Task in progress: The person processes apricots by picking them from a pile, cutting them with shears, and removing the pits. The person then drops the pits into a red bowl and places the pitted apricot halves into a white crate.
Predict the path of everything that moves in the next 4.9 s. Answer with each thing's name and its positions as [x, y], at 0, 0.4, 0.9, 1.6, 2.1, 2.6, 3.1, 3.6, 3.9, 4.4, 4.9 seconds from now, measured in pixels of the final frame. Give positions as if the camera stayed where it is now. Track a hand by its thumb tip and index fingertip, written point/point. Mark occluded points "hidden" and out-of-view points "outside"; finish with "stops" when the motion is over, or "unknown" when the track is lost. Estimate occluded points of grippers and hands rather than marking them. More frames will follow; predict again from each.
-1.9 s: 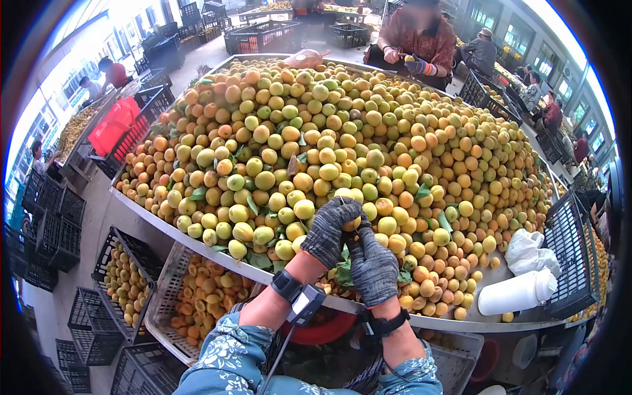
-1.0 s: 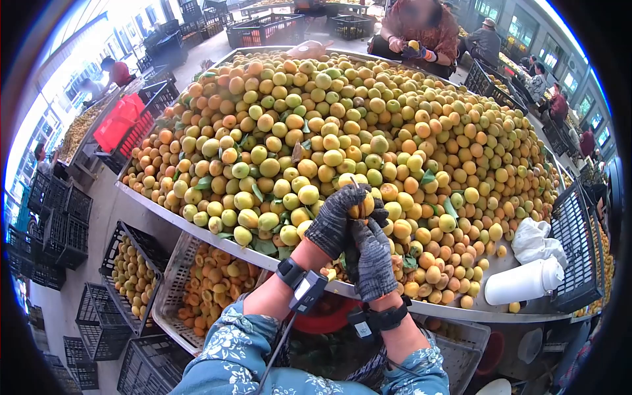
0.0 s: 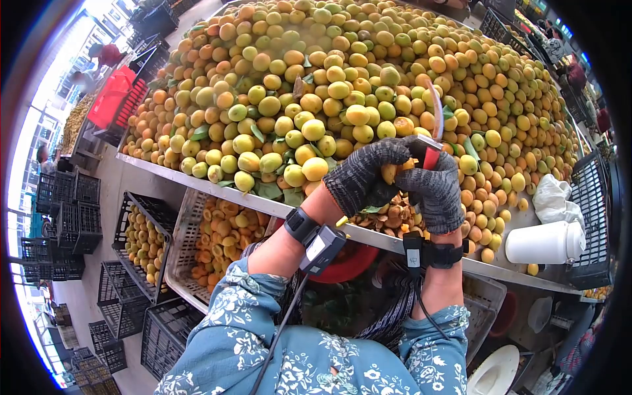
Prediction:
curved knife with red handle: [434, 138] [447, 141] [461, 141] [487, 144] [504, 152] [496, 148] [478, 141] [479, 147] [416, 135] [430, 141] [413, 145]
yellow-orange apricot: [397, 170] [397, 165] [415, 150] [401, 158] [414, 175] [413, 177] [409, 183] [407, 173] [390, 150] [392, 157] [390, 162]
left hand: [399, 182]/[410, 154] [396, 175]/[400, 152] [391, 165]/[405, 150] [406, 172]/[412, 163] [417, 208]/[433, 191] [418, 209]/[431, 206] [417, 209]/[425, 176] [415, 191]/[412, 159] [401, 171]/[391, 141] [398, 176]/[389, 148] [403, 179]/[389, 156]
right hand: [399, 172]/[399, 147] [410, 171]/[405, 144] [430, 160]/[428, 129] [457, 138]/[456, 135] [494, 142]/[479, 141] [468, 132]/[463, 130] [456, 135]/[449, 145] [466, 136]/[458, 149] [392, 151]/[396, 143] [411, 153]/[414, 143] [396, 166]/[395, 165]

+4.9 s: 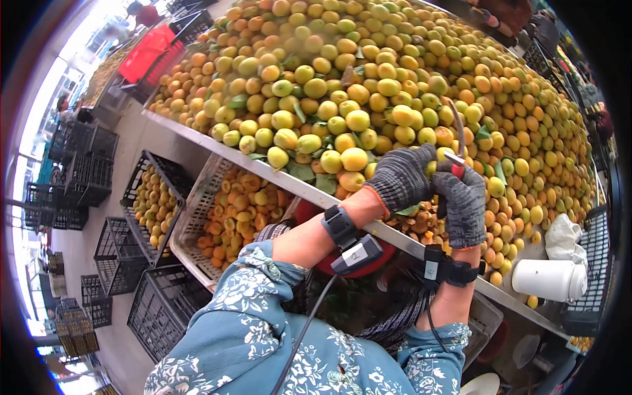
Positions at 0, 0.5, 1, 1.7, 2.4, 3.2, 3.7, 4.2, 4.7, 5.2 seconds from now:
curved knife with red handle: [458, 156] [440, 184] [387, 227] [451, 178] [460, 162] [435, 145] [403, 143] [401, 152] [407, 150] [409, 154]
yellow-orange apricot: [431, 168] [373, 129] [238, 175] hidden hidden hidden hidden hidden hidden hidden
orange apricot: hidden hidden hidden hidden hidden [349, 56] [381, 109] [385, 126] [399, 130] [401, 139]
left hand: [440, 187]/[430, 161] [397, 167]/[398, 146] [256, 196]/[262, 182] [299, 96]/[294, 89] [300, 47]/[292, 33] [353, 68]/[350, 42] [392, 132]/[388, 89] [396, 148]/[392, 114] [404, 136]/[409, 117] [406, 135]/[412, 128]
right hand: [439, 173]/[437, 171] [421, 209]/[415, 201] [367, 251]/[365, 229] [425, 189]/[428, 181] [438, 169]/[441, 163] [419, 151]/[418, 151] [402, 153]/[396, 156] [393, 163]/[387, 166] [396, 164]/[392, 161] [401, 166]/[399, 155]

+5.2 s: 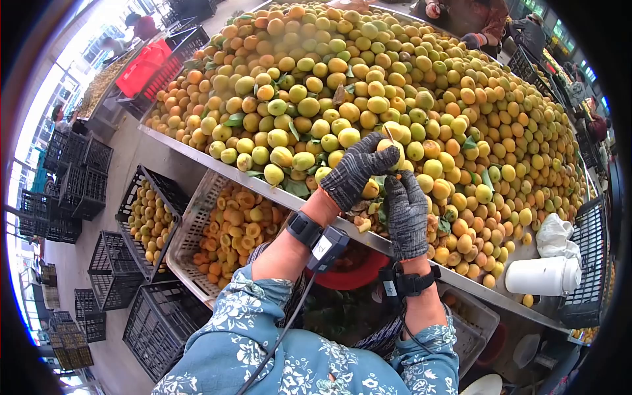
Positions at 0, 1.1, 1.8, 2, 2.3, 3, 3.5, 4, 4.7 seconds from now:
curved knife with red handle: [398, 168] [399, 172] [396, 172] [404, 170] [404, 172] [393, 171] [391, 173] [451, 166] [433, 163]
orange apricot: [390, 154] [395, 158] [389, 151] [397, 157] [396, 155] [391, 154] [390, 151] [384, 153] [383, 168]
left hand: [395, 150]/[400, 143] [384, 166]/[398, 148] [385, 154]/[391, 140] [389, 160]/[396, 145] [397, 150]/[403, 151] [384, 141]/[396, 144] [378, 140]/[389, 145] [377, 134]/[401, 147] [384, 167]/[383, 153]
right hand: [391, 179]/[389, 169] [394, 182]/[393, 175] [391, 185]/[389, 176] [393, 181]/[393, 172] [396, 182]/[393, 178] [387, 182]/[392, 168] [389, 181]/[386, 178] [434, 173]/[433, 174] [414, 178]/[419, 176]

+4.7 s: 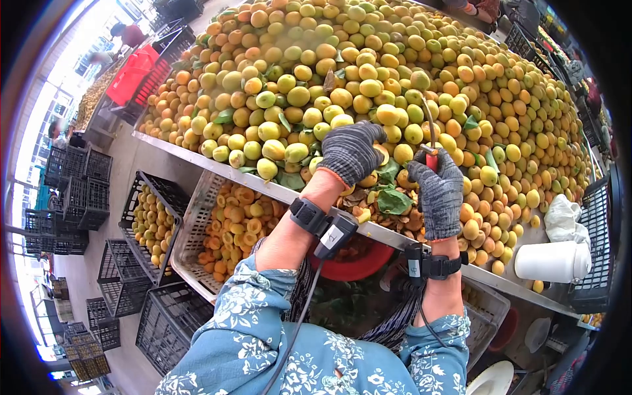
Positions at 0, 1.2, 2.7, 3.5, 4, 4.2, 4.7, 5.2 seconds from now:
curved knife with red handle: [433, 146] [457, 141] [513, 157] [505, 151] [493, 161] [499, 161] [426, 148] [425, 159]
orange apricot: [379, 154] [417, 146] [427, 182] [426, 182] [429, 187] [426, 179] [405, 167] [344, 157]
left hand: [381, 153]/[379, 139] [420, 152]/[417, 126] [438, 209]/[436, 170] [439, 209]/[436, 173] [436, 202]/[437, 174] [439, 206]/[435, 173] [426, 185]/[421, 160] [364, 188]/[358, 151]
right hand: [412, 163]/[418, 160] [436, 153]/[433, 144] [497, 148]/[488, 152] [486, 138]/[476, 143] [487, 149]/[476, 159] [493, 149]/[481, 157] [408, 164]/[412, 153] [415, 169]/[416, 166]

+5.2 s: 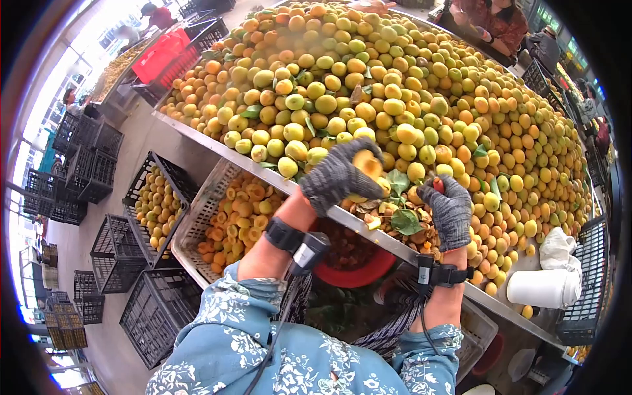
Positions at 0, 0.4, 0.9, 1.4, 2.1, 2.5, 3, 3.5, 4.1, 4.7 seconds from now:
curved knife with red handle: [437, 178] [461, 170] [454, 166] [455, 165] [420, 169] [408, 176] [406, 170] [403, 172] [406, 176] [416, 174]
yellow-green apricot: hidden hidden hidden [377, 105] [393, 146] [387, 138] [391, 143] [396, 152] [397, 153] [406, 157]
left hand: [382, 195]/[381, 161] [275, 155]/[270, 139] [370, 115]/[361, 90] [384, 118]/[371, 91] [401, 156]/[398, 130] [402, 157]/[400, 129] [411, 169]/[405, 151] [390, 138]/[405, 144] [397, 142]/[400, 131] [413, 152]/[418, 149]
right hand: [427, 186]/[428, 183] [442, 173]/[447, 168] [438, 173]/[441, 169] [437, 171]/[439, 170] [419, 175]/[410, 177] [406, 183]/[403, 183] [403, 183]/[399, 176] [391, 177]/[394, 169] [397, 183]/[395, 175] [405, 183]/[406, 176]

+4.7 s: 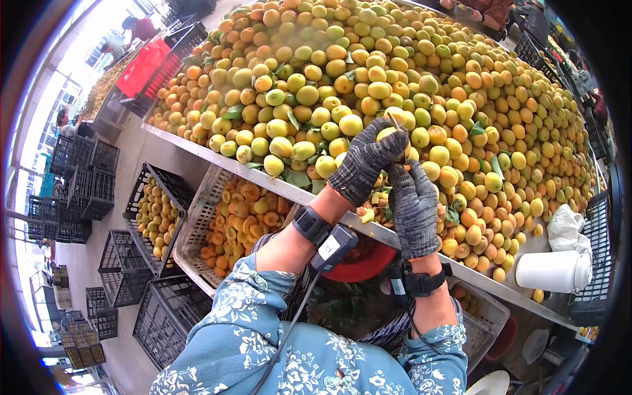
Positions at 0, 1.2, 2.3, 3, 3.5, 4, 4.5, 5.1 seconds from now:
left hand: [399, 136]/[405, 132] [388, 142]/[394, 121] [407, 148]/[396, 131] [398, 137]/[400, 126] [402, 143]/[402, 123] [401, 153]/[403, 125] [397, 158]/[399, 127] [402, 168]/[391, 132]
right hand: [394, 172]/[396, 162] [394, 172]/[392, 172] [392, 175]/[395, 163] [395, 175]/[396, 167] [392, 177]/[394, 169] [390, 175]/[392, 165] [388, 174]/[390, 166] [389, 174]/[393, 175]

